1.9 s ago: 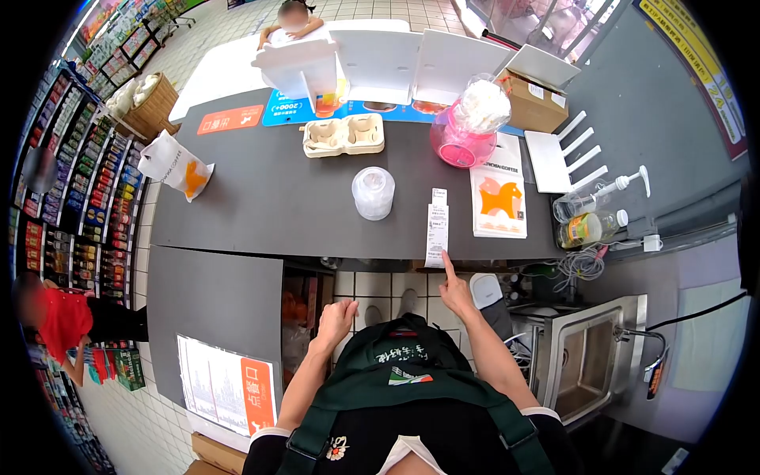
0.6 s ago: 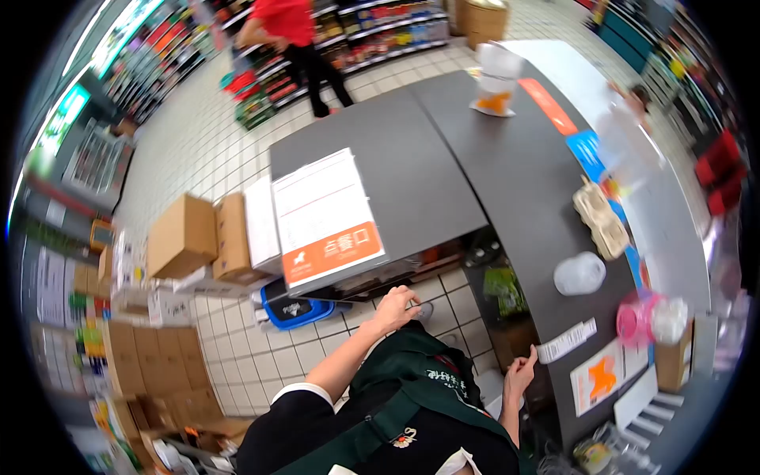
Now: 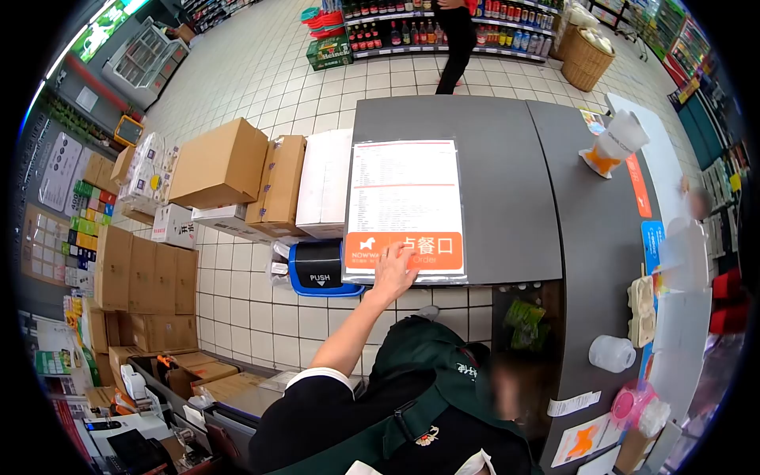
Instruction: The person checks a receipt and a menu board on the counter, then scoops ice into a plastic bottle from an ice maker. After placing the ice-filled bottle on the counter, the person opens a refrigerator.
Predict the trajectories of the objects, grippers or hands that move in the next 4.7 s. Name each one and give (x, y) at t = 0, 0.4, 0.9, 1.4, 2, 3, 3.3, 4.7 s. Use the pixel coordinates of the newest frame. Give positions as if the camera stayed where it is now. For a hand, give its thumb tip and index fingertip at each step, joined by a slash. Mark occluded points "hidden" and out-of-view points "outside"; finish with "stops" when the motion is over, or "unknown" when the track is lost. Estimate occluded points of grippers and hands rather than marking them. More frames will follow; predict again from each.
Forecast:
left hand: (416, 272)/(413, 253) (411, 270)/(409, 248) (410, 271)/(409, 247) (410, 277)/(409, 248) (415, 289)/(411, 249) unknown
right hand: (493, 376)/(493, 373) (492, 363)/(489, 363) (490, 359)/(491, 354) (495, 360)/(492, 357) (494, 360)/(491, 357) (493, 355)/(490, 353) (490, 356)/(489, 355) (472, 370)/(476, 364)

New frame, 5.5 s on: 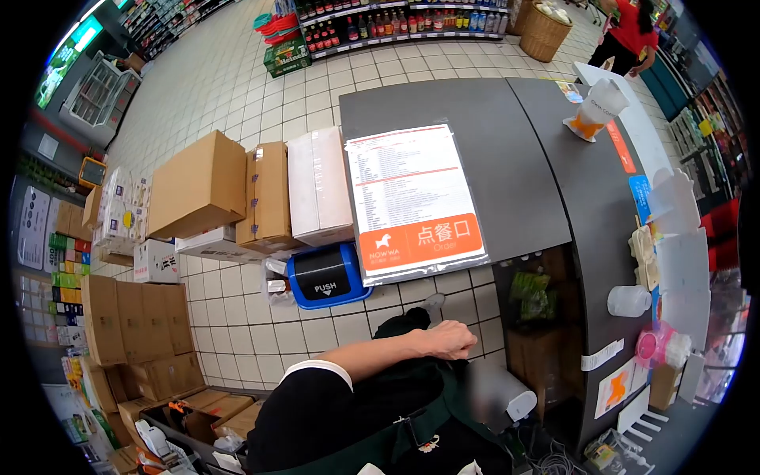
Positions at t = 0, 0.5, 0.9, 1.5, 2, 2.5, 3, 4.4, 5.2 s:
left hand: (462, 350)/(460, 348) (442, 349)/(435, 349) (452, 363)/(449, 360) (468, 388)/(469, 384) (455, 357)/(456, 352) (457, 333)/(459, 326) (454, 316)/(454, 312) (397, 439)/(398, 441) (293, 441)/(298, 452)
right hand: (474, 382)/(474, 381) (473, 379)/(470, 380) (469, 383)/(468, 385) (452, 415)/(449, 412) (462, 394)/(459, 393) (465, 380)/(463, 380) (470, 380)/(466, 381) (288, 459)/(287, 456) outside

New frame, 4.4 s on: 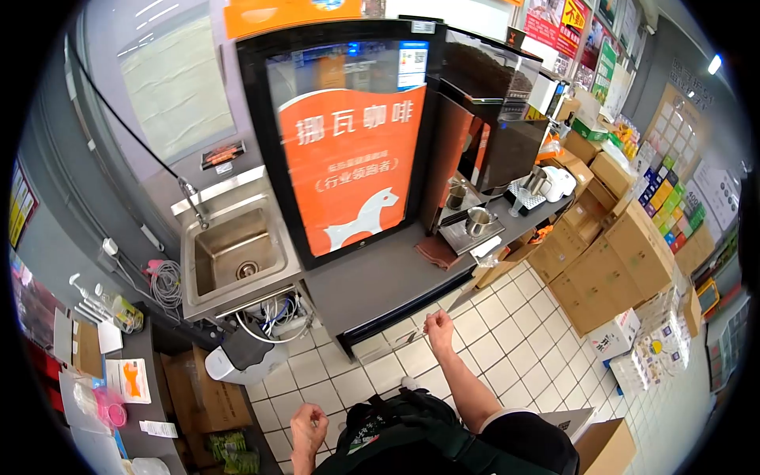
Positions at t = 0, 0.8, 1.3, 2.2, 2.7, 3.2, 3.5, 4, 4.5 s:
left hand: (322, 416)/(320, 413) (427, 364)/(418, 350) (433, 357)/(427, 342) (433, 368)/(425, 358) (443, 359)/(440, 354) (407, 361)/(400, 371) (358, 406)/(356, 413) (258, 470)/outside outside
right hand: (427, 314)/(429, 317) (497, 214)/(496, 207) (516, 203)/(523, 190) (500, 196)/(520, 176) (516, 240)/(521, 245) (404, 358)/(412, 355) (358, 379)/(364, 371) (266, 445)/(269, 439) (247, 442)/(246, 438)

